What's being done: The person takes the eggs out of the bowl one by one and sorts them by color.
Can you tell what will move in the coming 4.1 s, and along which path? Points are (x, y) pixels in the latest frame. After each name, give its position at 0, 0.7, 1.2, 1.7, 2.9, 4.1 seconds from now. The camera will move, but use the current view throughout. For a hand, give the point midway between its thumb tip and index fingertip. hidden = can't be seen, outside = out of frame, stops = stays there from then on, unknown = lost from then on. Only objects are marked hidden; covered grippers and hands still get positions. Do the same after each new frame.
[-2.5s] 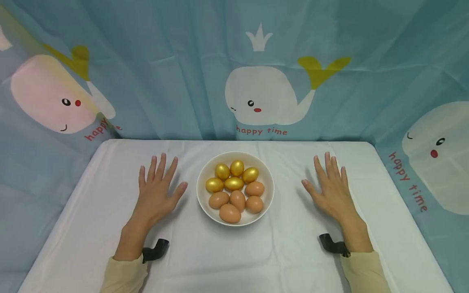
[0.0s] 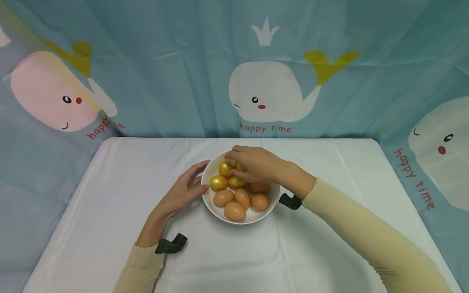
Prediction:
golden egg: (226, 168) (221, 171) (219, 173) (227, 168) (294, 160) (288, 168)
right hand: (224, 168) (217, 172) (215, 177) (223, 173) (289, 160) (286, 165)

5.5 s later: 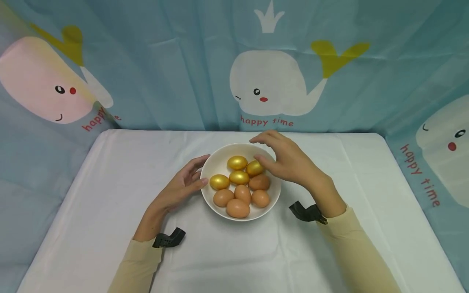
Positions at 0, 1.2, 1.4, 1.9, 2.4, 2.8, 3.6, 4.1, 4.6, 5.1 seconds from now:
golden egg: (237, 163) (232, 163) (231, 165) (231, 160) (254, 152) (279, 152) (306, 154) (310, 157) (310, 161) (308, 163)
right hand: (249, 151) (226, 166) (226, 168) (226, 165) (249, 155) (275, 153) (303, 154) (306, 157) (306, 162) (303, 163)

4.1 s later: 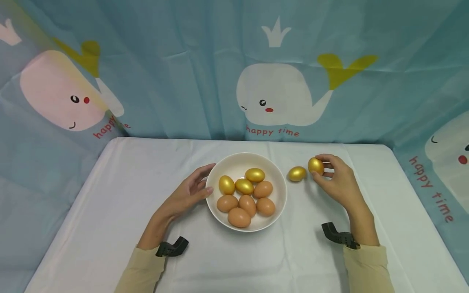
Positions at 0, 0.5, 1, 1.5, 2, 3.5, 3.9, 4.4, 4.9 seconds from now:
right hand: (312, 166) (312, 171) (309, 172) (310, 172) (310, 171) (249, 169) (227, 173) (220, 184) (215, 188)

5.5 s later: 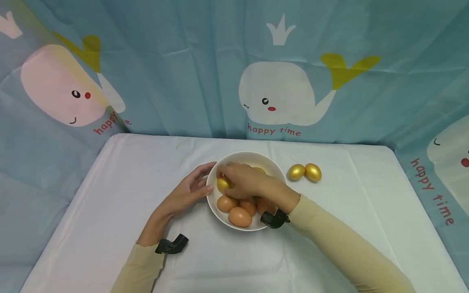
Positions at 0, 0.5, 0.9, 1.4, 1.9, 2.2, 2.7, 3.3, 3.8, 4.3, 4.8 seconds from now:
golden egg: (224, 184) (230, 176) (248, 171) (280, 162) (299, 163) (316, 162) (325, 163) (329, 167) (326, 170) stops
right hand: (216, 187) (222, 180) (242, 171) (276, 163) (297, 164) (312, 161) (322, 160) (326, 164) (323, 167) stops

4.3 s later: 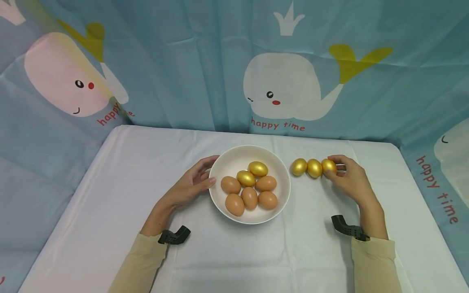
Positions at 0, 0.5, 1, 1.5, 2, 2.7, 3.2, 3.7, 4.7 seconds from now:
right hand: (323, 165) (324, 165) (325, 164) (330, 162) (309, 161) (285, 156) (258, 158) (246, 166) (246, 173)

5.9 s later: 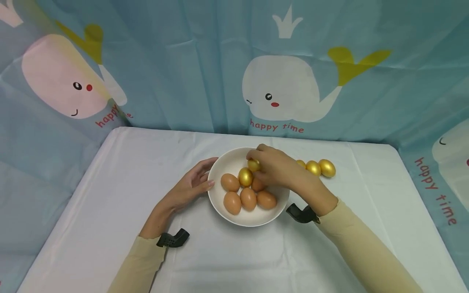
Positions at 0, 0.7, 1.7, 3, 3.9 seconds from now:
golden egg: (254, 164) (272, 164) (321, 164) (344, 165) (343, 169)
right hand: (248, 168) (265, 167) (316, 164) (342, 162) (339, 168)

